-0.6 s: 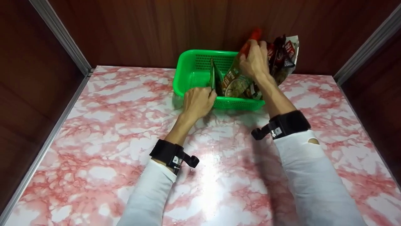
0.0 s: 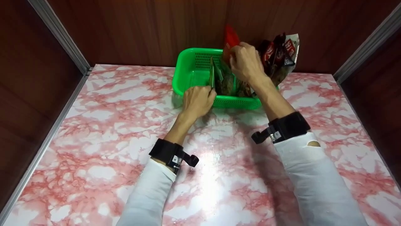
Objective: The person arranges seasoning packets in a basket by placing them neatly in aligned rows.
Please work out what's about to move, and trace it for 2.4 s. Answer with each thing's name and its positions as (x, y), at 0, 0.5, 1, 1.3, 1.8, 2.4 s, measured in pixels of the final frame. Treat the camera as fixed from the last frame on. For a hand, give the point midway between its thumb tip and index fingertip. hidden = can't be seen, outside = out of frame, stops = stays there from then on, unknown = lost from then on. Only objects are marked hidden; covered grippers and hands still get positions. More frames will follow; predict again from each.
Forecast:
red and green seasoning packet: (231, 60) (234, 65) (237, 67) stops
right hand: (234, 53) (234, 53) (241, 50) (243, 59) (242, 61) (241, 79)

